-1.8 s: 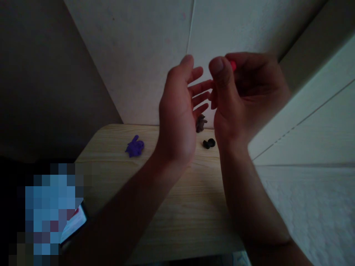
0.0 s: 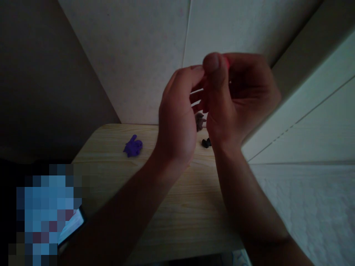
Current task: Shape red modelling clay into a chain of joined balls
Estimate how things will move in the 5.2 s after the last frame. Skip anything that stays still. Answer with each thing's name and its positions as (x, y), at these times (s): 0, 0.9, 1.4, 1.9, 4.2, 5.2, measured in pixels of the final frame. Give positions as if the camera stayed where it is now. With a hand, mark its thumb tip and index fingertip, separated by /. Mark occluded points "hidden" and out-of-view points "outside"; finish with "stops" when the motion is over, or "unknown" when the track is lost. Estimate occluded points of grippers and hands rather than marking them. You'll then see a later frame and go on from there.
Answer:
small red clay ball: (225, 63) (218, 65) (214, 62) (211, 60) hidden (225, 61)
right hand: (220, 57)/(207, 66) (208, 62)/(206, 64) (230, 55)/(209, 97) (213, 68)/(197, 44) (215, 61)/(203, 79) (215, 70)/(236, 52)

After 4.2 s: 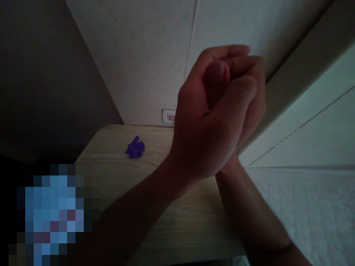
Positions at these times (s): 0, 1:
left hand: (251, 70)/(251, 61) (249, 75)/(231, 97)
right hand: (224, 67)/(210, 84) (222, 75)/(247, 60)

